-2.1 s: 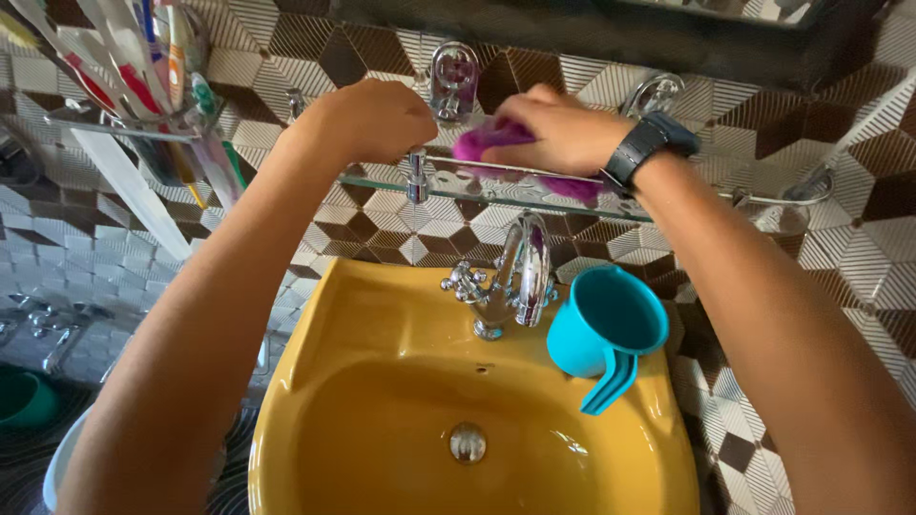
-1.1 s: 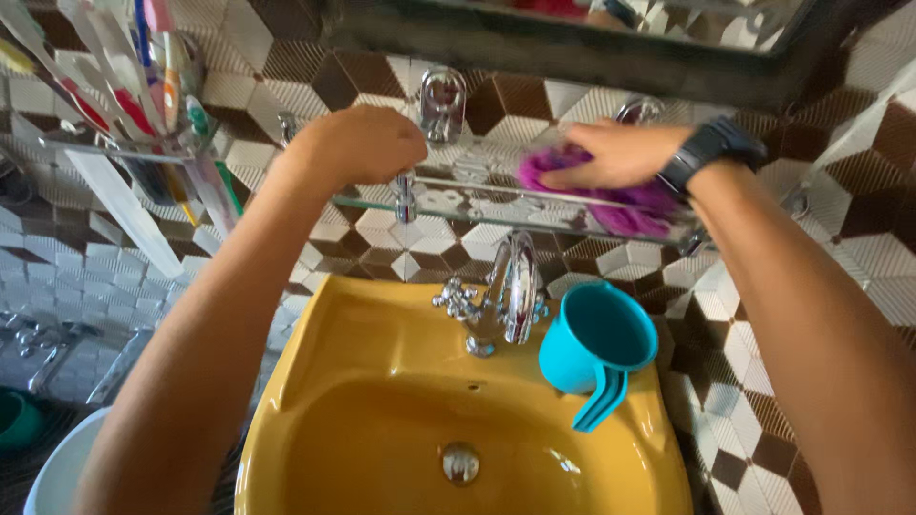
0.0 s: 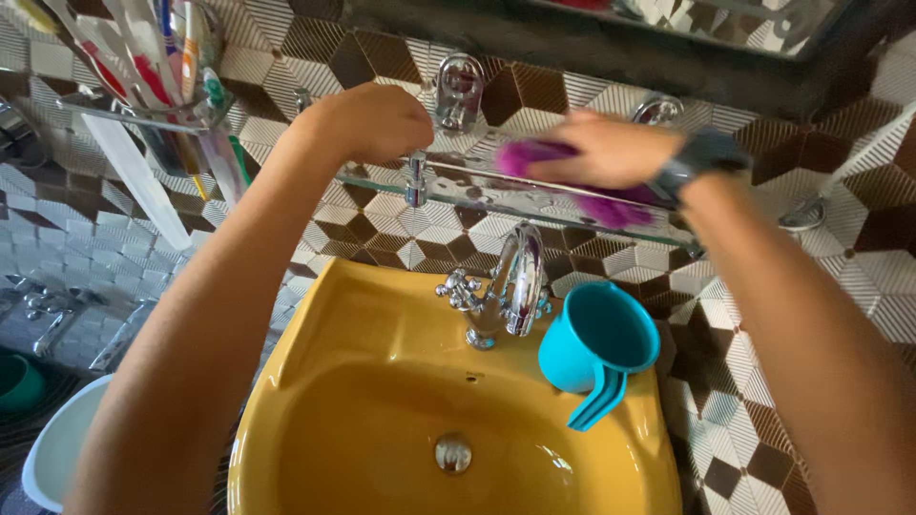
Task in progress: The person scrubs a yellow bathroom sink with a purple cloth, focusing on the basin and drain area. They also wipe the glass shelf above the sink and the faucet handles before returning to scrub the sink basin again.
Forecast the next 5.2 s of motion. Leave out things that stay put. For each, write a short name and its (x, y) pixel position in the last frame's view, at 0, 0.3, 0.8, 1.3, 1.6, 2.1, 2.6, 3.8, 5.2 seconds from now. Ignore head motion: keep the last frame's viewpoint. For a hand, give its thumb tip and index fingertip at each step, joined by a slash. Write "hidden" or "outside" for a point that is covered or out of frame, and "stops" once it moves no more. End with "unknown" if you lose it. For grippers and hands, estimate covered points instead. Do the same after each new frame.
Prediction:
purple cloth: (565, 175) (553, 156) (587, 154) (584, 146) (539, 168) (545, 149) (736, 191) (405, 312) (407, 313)
left hand: (424, 137)/(418, 144) (423, 142)/(425, 140) (425, 125)/(435, 125) (415, 114)/(416, 127) (424, 126)/(425, 135) (425, 121)/(426, 125) (384, 297)/(389, 299) (371, 341)/(369, 315) (365, 345)/(369, 317)
right hand: (538, 176)/(548, 160) (527, 154)/(540, 143) (548, 149)/(572, 152) (546, 147)/(569, 133) (515, 178)/(513, 142) (517, 170)/(536, 122) (656, 220)/(720, 186) (383, 329)/(399, 306) (389, 331)/(398, 308)

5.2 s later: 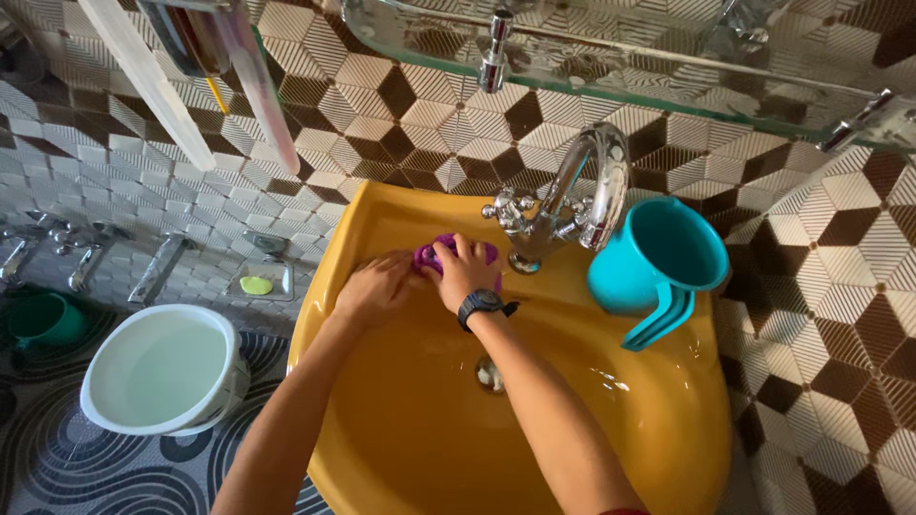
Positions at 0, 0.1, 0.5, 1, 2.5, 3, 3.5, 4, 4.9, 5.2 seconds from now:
purple cloth: (447, 252) (439, 256) (447, 250) (432, 258) (426, 256) (450, 252) (453, 243) (458, 249) (406, 255) (404, 249)
left hand: (405, 284)/(407, 256) (405, 281)/(405, 246) (397, 276)/(398, 237) (397, 274)/(396, 235) (400, 277)/(398, 240) (403, 274)/(396, 252) (403, 277)/(399, 257) (405, 276)/(399, 248) (387, 265)/(385, 237) (385, 264)/(383, 237)
right hand: (428, 270)/(437, 248) (421, 270)/(430, 249) (445, 259)/(443, 242) (405, 278)/(399, 250) (412, 274)/(412, 239) (435, 266)/(447, 243) (444, 255)/(458, 244) (447, 262)/(462, 245) (400, 270)/(404, 252) (386, 269)/(391, 247)

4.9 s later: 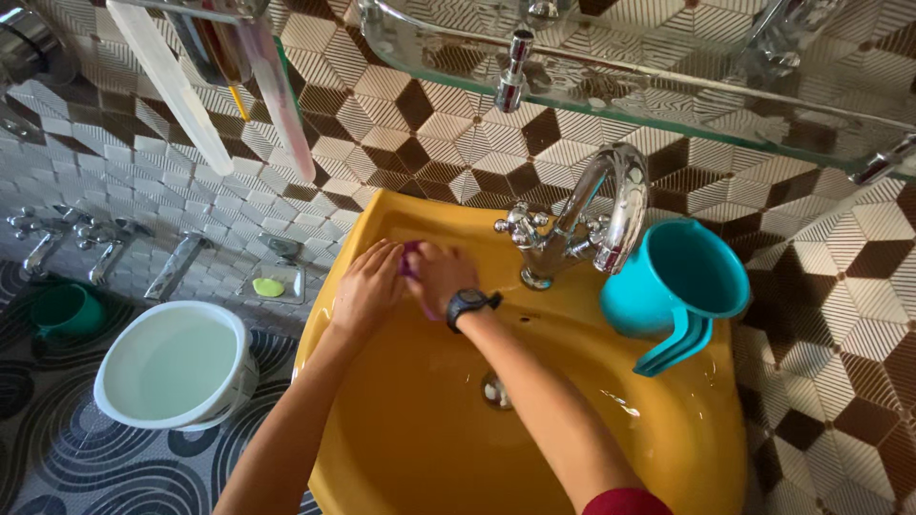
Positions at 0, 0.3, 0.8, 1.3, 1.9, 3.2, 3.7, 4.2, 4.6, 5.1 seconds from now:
purple cloth: (418, 262) (417, 256) (432, 258) (376, 263) (401, 255) (441, 250) (453, 253) (463, 245) (453, 248) (461, 243)
left hand: (399, 273)/(398, 244) (397, 271)/(396, 244) (392, 285)/(391, 264) (408, 333)/(401, 294) (408, 354)/(408, 330) (423, 280)/(414, 253) (428, 296)/(411, 253) (420, 285)/(413, 255) stops
right hand: (411, 277)/(417, 259) (398, 275)/(403, 253) (427, 271)/(436, 257) (377, 278)/(383, 263) (406, 278)/(400, 263) (440, 268)/(452, 242) (457, 265)/(470, 244) (459, 260)/(473, 245) stops

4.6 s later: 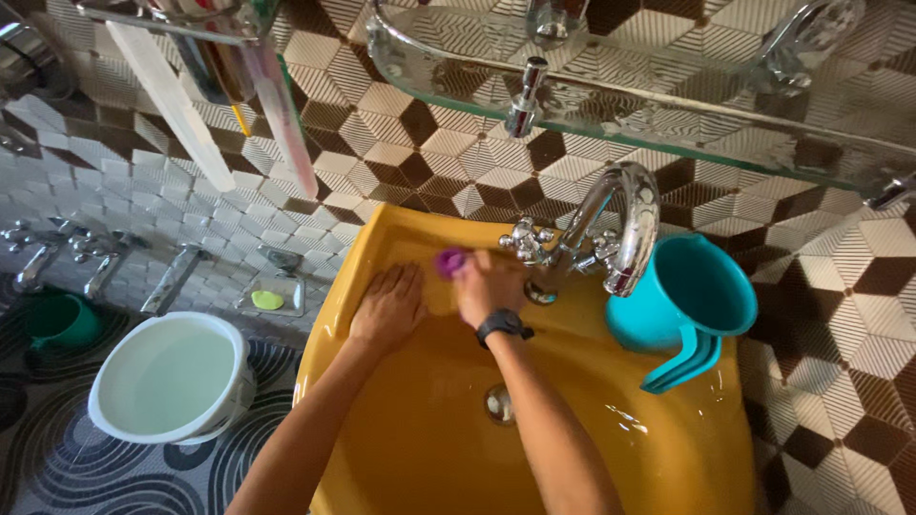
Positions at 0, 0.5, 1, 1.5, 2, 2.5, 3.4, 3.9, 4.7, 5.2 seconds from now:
purple cloth: (457, 263) (464, 259) (475, 263) (473, 265) (468, 266) (465, 262) (466, 270) (465, 267) (448, 275) (449, 276)

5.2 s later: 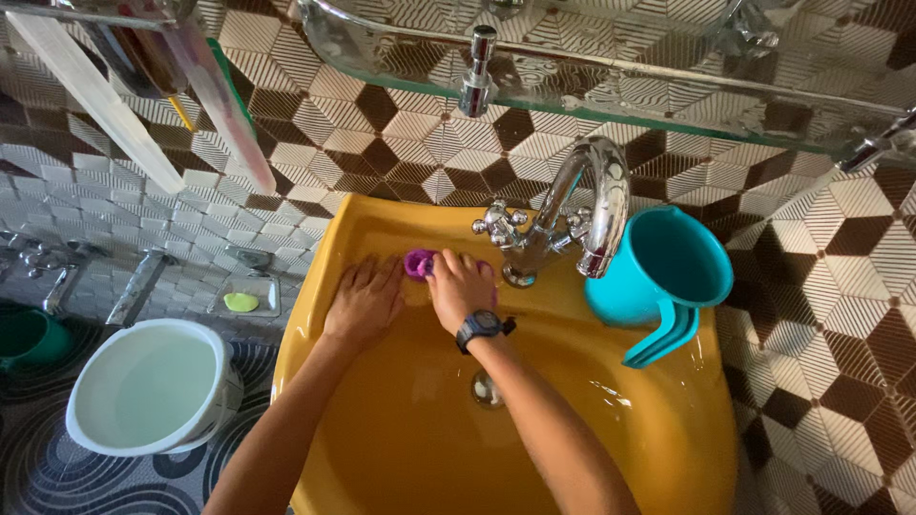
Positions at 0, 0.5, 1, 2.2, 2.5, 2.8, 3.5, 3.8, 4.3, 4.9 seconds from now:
purple cloth: (425, 265) (427, 266) (441, 262) (410, 267) (438, 253) (443, 252) (405, 271) (421, 260) (408, 269) (441, 256)
right hand: (431, 277)/(439, 257) (435, 278)/(443, 262) (441, 275)/(451, 259) (419, 280)/(425, 264) (440, 265)/(451, 254) (440, 266)/(450, 258) (417, 279)/(419, 271) (427, 275)/(431, 267) (417, 284)/(421, 268) (442, 270)/(452, 260)

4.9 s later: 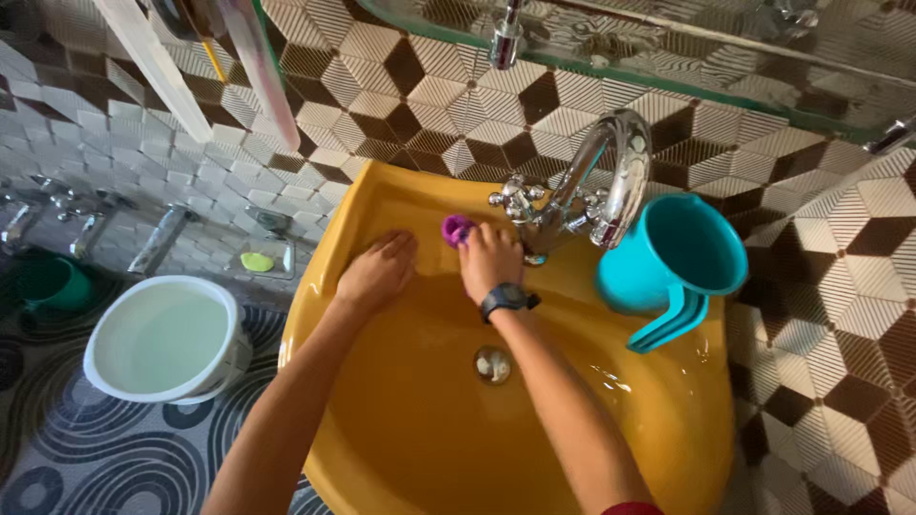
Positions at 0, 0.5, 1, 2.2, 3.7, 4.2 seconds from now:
purple cloth: (459, 232) (445, 236) (423, 240) (456, 229) (458, 226) (446, 243)
right hand: (459, 245)/(470, 237) (450, 254)/(456, 242) (436, 247)/(439, 241) (458, 244)/(463, 237) (457, 238)/(464, 229) (461, 253)/(467, 240)

